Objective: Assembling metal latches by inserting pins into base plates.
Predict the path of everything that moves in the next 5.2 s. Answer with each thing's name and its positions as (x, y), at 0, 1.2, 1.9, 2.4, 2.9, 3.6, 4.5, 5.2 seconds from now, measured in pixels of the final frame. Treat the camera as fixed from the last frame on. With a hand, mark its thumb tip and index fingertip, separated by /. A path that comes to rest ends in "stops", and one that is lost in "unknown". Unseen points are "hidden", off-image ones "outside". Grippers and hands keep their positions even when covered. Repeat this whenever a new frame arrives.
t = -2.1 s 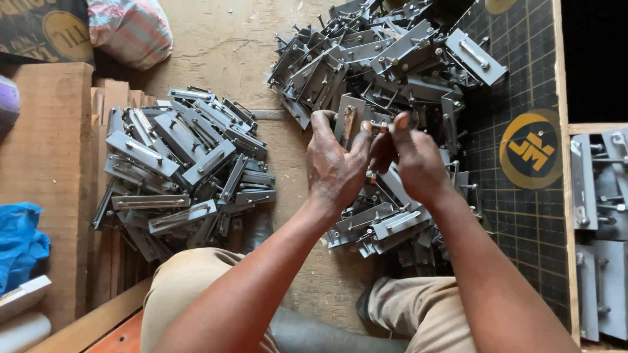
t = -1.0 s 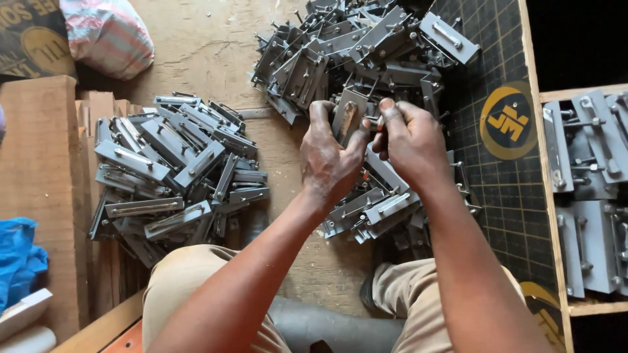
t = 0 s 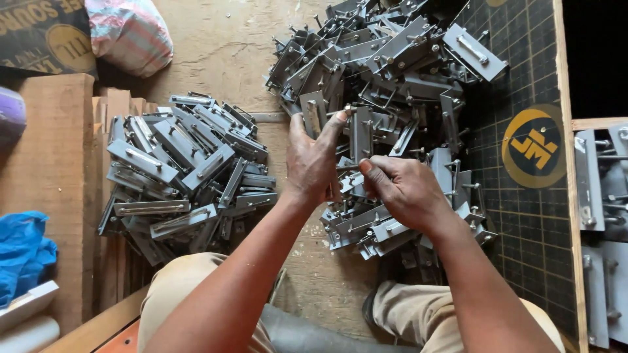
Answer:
grey metal latch plate with bolts: (320, 139) (330, 151) (328, 152) (324, 151) (329, 154) (332, 156) stops
left hand: (351, 106)/(329, 115) (360, 117)/(338, 122) (359, 123)/(339, 126) (346, 122)/(331, 127) (360, 120)/(343, 127) (352, 126)/(337, 136) (347, 129)/(334, 136) (345, 136)/(334, 133)
right hand: (363, 161)/(367, 191) (362, 152)/(374, 184) (357, 157)/(375, 188) (354, 173)/(362, 165) (356, 160)/(373, 186) (361, 160)/(376, 186) (360, 165)/(365, 162) (381, 132)/(361, 161)

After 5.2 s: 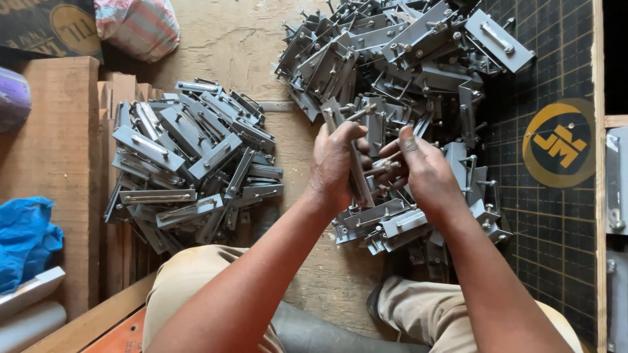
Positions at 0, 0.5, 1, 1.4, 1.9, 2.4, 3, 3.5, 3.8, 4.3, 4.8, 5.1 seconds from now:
grey metal latch plate with bolts: (350, 153) (371, 154) (364, 165) (254, 179) (133, 178) (145, 176) stops
grey metal latch plate with bolts: hidden hidden hidden (394, 189) (394, 189) (394, 189) (394, 189) (411, 149) (378, 137) (325, 139) (348, 158) (349, 161)
left hand: (364, 129)/(352, 126) (362, 132)/(365, 116) (310, 135)/(318, 111) (257, 104)/(277, 104) (210, 97)/(227, 96) (215, 95)/(236, 95) (260, 102)/(286, 111) (284, 103)/(302, 115) (354, 115)/(345, 136) (351, 125)/(336, 110) (355, 142)/(364, 126) (361, 139)/(363, 128)
right hand: (405, 126)/(379, 156) (398, 147)/(365, 137) (381, 176)/(363, 156) (233, 192)/(232, 161) (140, 211)/(123, 184) (241, 206)/(238, 179) (390, 200)/(436, 172) (408, 162)/(428, 145) (364, 158)/(390, 128) (401, 131)/(400, 122) (379, 142)/(378, 129) (378, 141)/(377, 126)

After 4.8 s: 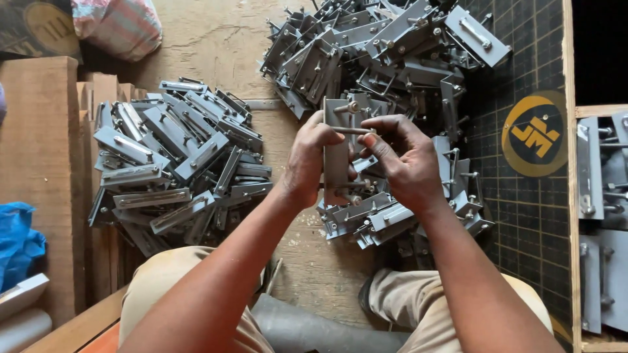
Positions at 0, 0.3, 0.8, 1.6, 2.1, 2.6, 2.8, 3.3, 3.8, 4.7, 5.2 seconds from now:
grey metal latch plate with bolts: (337, 151) (337, 153) (331, 159) (353, 176) (368, 196) (368, 196) (355, 183) (317, 152) (320, 149) (325, 147) (325, 145)
left hand: (342, 134)/(351, 119) (349, 131)/(350, 121) (343, 134)/(340, 127) (373, 139)/(364, 147) (396, 160)/(382, 170) (391, 159)/(385, 173) (378, 151)/(366, 155) (327, 120)/(317, 127) (322, 111)/(320, 126) (349, 112)/(317, 118) (357, 113)/(320, 114)
right hand: (366, 134)/(364, 122) (365, 133)/(364, 118) (360, 136)/(359, 118) (413, 114)/(377, 110) (445, 117)/(405, 129) (429, 105)/(405, 120) (404, 108)/(385, 123) (317, 196)/(337, 161) (321, 180)/(342, 162) (321, 180)/(341, 170) (317, 180)/(340, 170)

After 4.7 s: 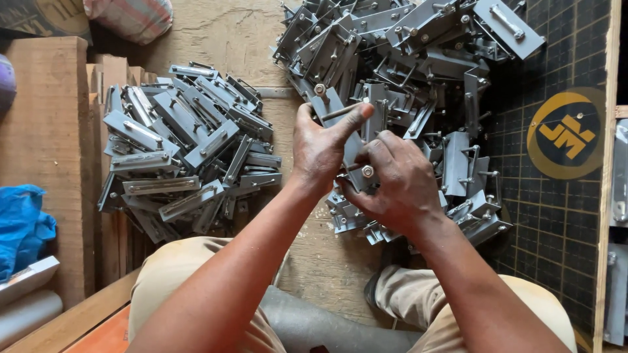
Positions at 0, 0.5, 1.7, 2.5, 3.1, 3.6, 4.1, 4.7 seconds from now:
grey metal latch plate with bolts: (343, 140) (344, 138) (353, 132) (353, 136) (344, 139) (346, 153) (344, 156) (340, 154)
left hand: (373, 104)/(336, 109) (382, 106)/(339, 105) (334, 98)/(337, 101) (336, 102)/(341, 112) (360, 118)/(310, 101) (355, 130)/(332, 104) (360, 130)/(332, 109) (352, 118)/(315, 91)
right hand: (338, 175)/(360, 165) (333, 175)/(358, 166) (339, 173)/(360, 155) (335, 179)/(359, 156) (332, 182)/(355, 165) (333, 189)/(350, 178) (332, 191)/(351, 179) (330, 192)/(345, 179)

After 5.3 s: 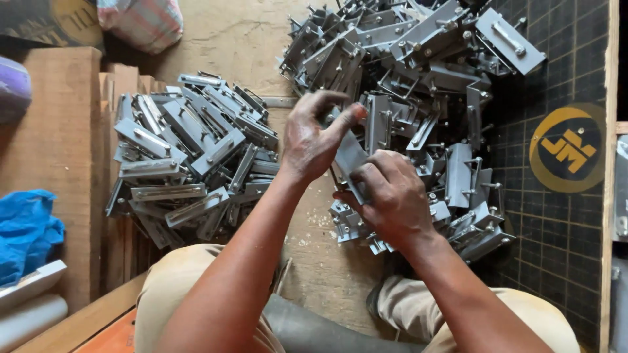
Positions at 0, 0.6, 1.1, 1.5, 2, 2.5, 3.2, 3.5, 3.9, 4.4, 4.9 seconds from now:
grey metal latch plate with bolts: (349, 155) (363, 141) (342, 138) (348, 147) (368, 161) (369, 165) (355, 156) (355, 155) (330, 147) stops
left hand: (363, 113)/(342, 99) (329, 90)/(332, 99) (325, 90)/(328, 102) (353, 105)/(352, 104) (374, 120)/(374, 117) (371, 124)/(373, 126) (359, 120)/(358, 113) (355, 118)/(352, 112) (323, 102)/(313, 104) (318, 105)/(314, 106) (329, 105)/(324, 106)
right hand: (339, 189)/(355, 177) (347, 179)/(367, 165) (369, 159)/(387, 126) (400, 133)/(397, 120) (405, 130)/(385, 128) (409, 133)/(390, 139) (393, 134)/(388, 121) (386, 137)/(375, 141) (333, 208)/(351, 140) (335, 192)/(353, 147) (328, 202)/(358, 125)

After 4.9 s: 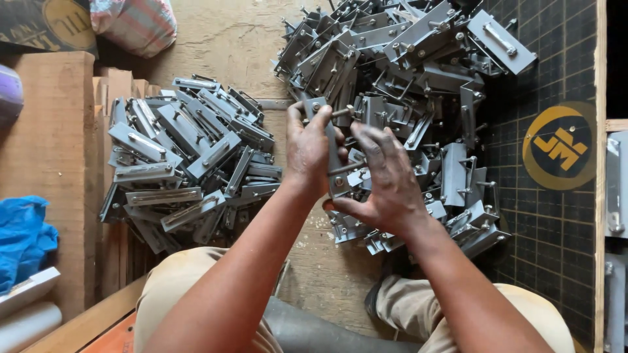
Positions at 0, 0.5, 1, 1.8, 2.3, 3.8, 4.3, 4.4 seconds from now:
grey metal latch plate with bolts: (328, 147) (347, 153) (353, 160) (351, 160) (348, 160) (351, 158) stops
left hand: (324, 107)/(318, 107) (355, 120)/(354, 115) (362, 125)/(357, 119) (364, 122)/(363, 121) (353, 112)/(356, 123) (367, 122)/(360, 118) stops
right hand: (323, 202)/(352, 126) (362, 163)/(374, 117) (356, 157)/(370, 150) (368, 146)/(372, 125) (378, 130)/(373, 142) (382, 130)/(376, 138) (388, 128)/(377, 154) (384, 130)/(376, 151)

